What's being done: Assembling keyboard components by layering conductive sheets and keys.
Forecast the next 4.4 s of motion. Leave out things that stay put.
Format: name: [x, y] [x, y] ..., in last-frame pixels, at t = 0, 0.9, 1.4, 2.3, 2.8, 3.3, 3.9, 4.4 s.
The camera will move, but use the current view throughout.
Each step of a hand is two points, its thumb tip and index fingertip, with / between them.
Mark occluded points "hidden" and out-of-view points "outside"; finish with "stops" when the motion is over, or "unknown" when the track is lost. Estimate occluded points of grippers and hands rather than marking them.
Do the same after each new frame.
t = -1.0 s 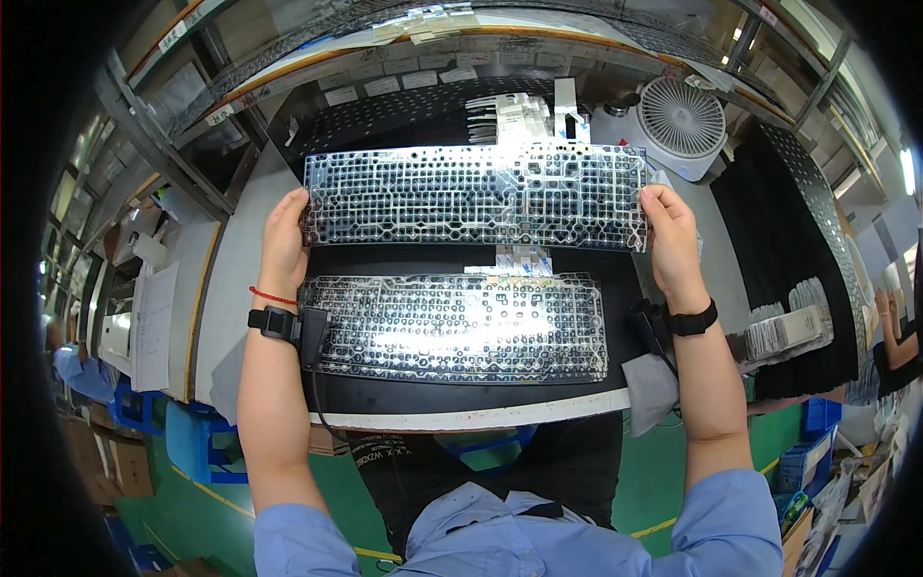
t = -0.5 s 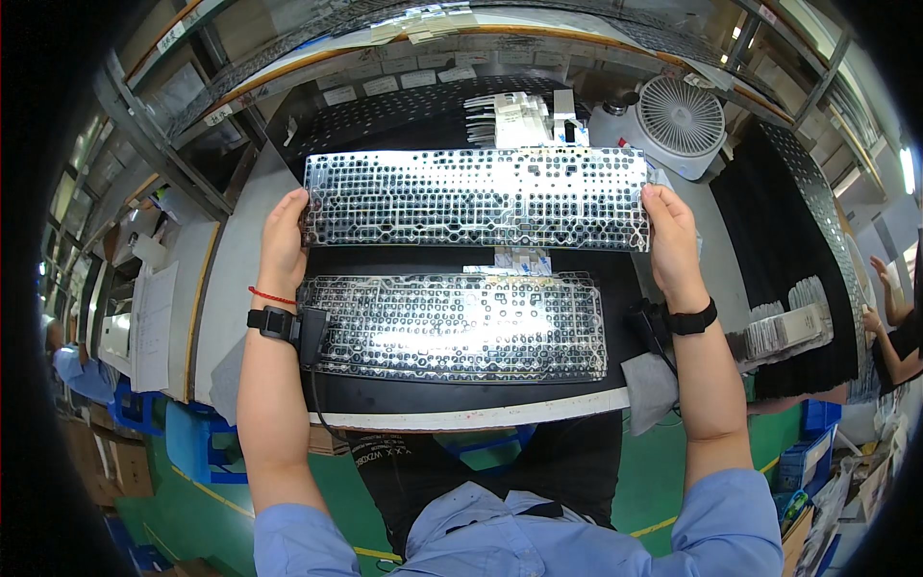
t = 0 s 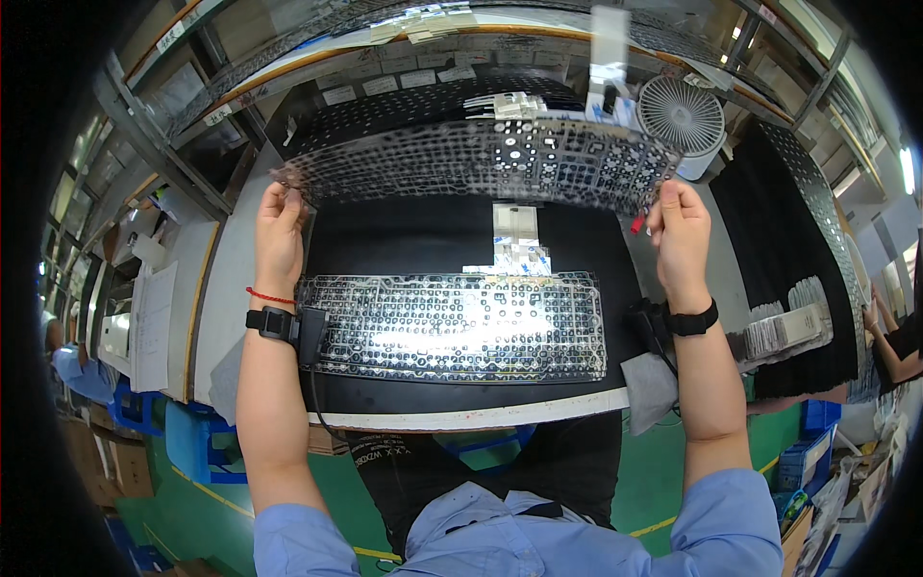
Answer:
black and silver keyboard membrane sheet: [473, 162] [482, 185] [457, 136] [430, 115] stops
black and silver keyboard membrane sheet: [454, 327] [454, 327] [454, 327] [456, 319] [477, 236] [478, 190] [482, 192] [476, 201]
left hand: [293, 189]/[299, 179] [293, 185]/[312, 183] [278, 185]/[293, 186] [293, 189]/[307, 179] [312, 190]/[335, 196] [303, 188]/[322, 187] [304, 190]/[320, 188] [272, 185]/[292, 180]
right hand: [667, 184]/[649, 192] [663, 187]/[658, 174] [682, 184]/[665, 170] [589, 275]/[585, 265] [631, 206]/[623, 208] [652, 185]/[637, 188] [655, 186]/[642, 190] [688, 187]/[664, 189]

